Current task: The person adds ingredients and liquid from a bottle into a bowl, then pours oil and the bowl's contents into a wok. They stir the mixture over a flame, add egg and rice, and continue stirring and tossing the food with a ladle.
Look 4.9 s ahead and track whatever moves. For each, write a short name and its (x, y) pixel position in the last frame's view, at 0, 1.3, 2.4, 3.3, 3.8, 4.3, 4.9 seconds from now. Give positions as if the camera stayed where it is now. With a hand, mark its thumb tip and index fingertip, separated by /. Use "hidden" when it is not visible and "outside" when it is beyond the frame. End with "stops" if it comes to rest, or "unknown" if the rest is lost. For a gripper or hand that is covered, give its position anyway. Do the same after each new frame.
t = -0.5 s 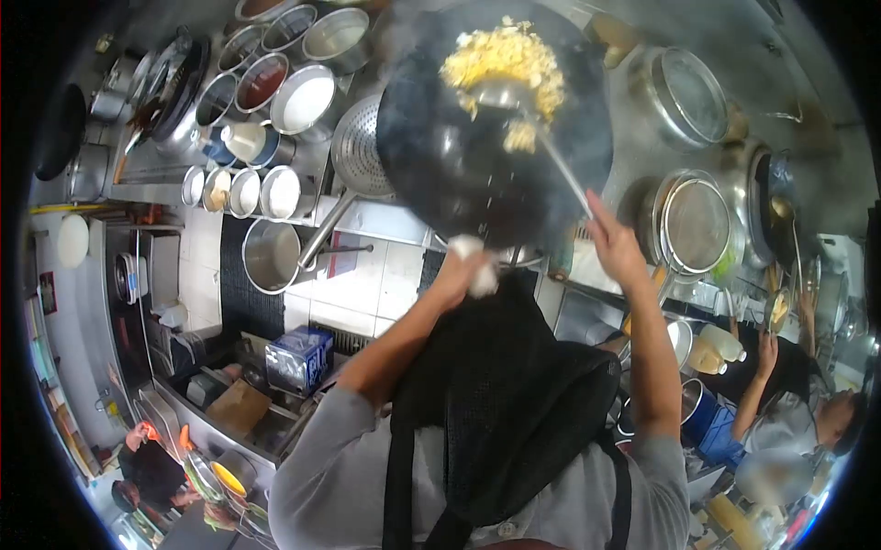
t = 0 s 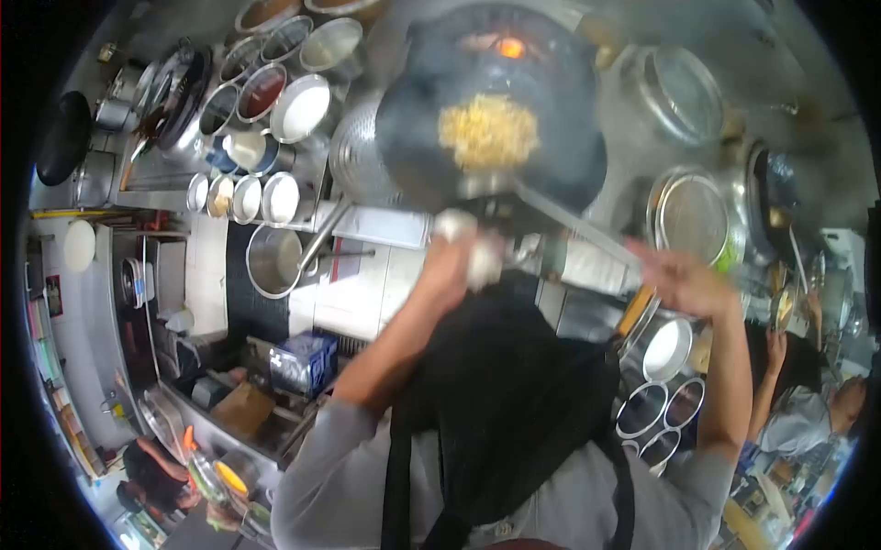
black wok: (491, 142) (499, 93) (489, 68) stops
metal ladle with wooden handle: (575, 223) (582, 161) (471, 43) (560, 19) (544, 9) (493, 99) (548, 61)
white cloth: (472, 249) (478, 205) (474, 168) stops
left hand: (480, 220)/(484, 211) (490, 194)/(491, 189) (487, 159)/(489, 156) (487, 161)/(488, 161) (484, 162)/(484, 159) (485, 157)/(483, 152) (486, 162)/(480, 160)
right hand: (640, 264)/(626, 242) (626, 161)/(590, 157) (436, 50)/(472, 60) outside outside (461, 74)/(485, 89) (572, 20)/(575, 48)

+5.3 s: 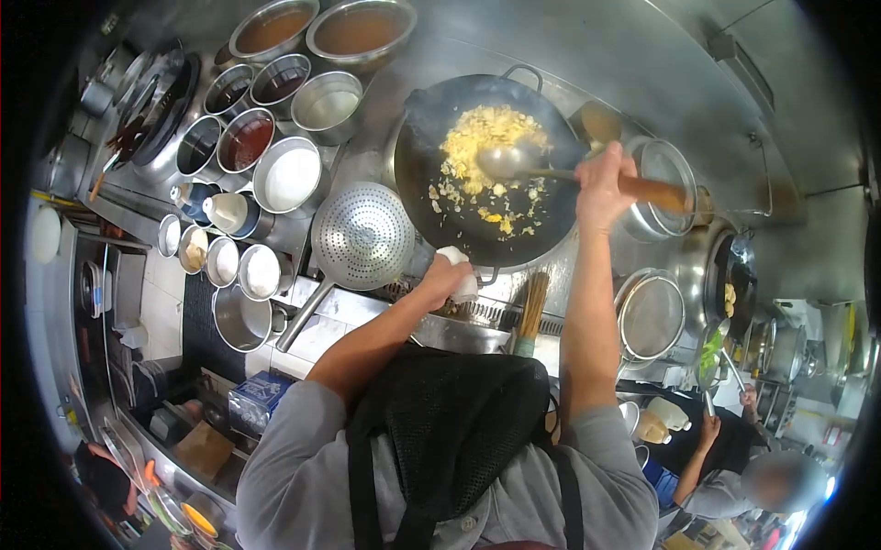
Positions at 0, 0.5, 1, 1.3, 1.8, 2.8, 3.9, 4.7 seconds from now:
black wok: (489, 170) (490, 173) (489, 175) (486, 179) (493, 217) (502, 205) (489, 173) (483, 175)
metal ladle with wooden handle: (571, 176) (578, 176) (578, 165) (550, 177) (593, 311) (607, 237) (569, 174) (525, 163)
white cloth: (458, 274) (455, 271) (456, 271) (455, 271) (456, 327) (472, 301) (458, 276) (458, 272)
left hand: (469, 269)/(468, 259) (466, 268)/(466, 260) (466, 267)/(464, 260) (467, 266)/(465, 258) (468, 316)/(471, 304) (479, 296)/(480, 287) (468, 272)/(464, 261) (467, 267)/(466, 259)
right hand: (622, 146)/(610, 167) (627, 125)/(619, 150) (623, 119)/(613, 142) (573, 112)/(575, 141) (630, 272)/(625, 303) (628, 197)/(616, 219) (617, 154)/(610, 179) (552, 131)/(554, 156)

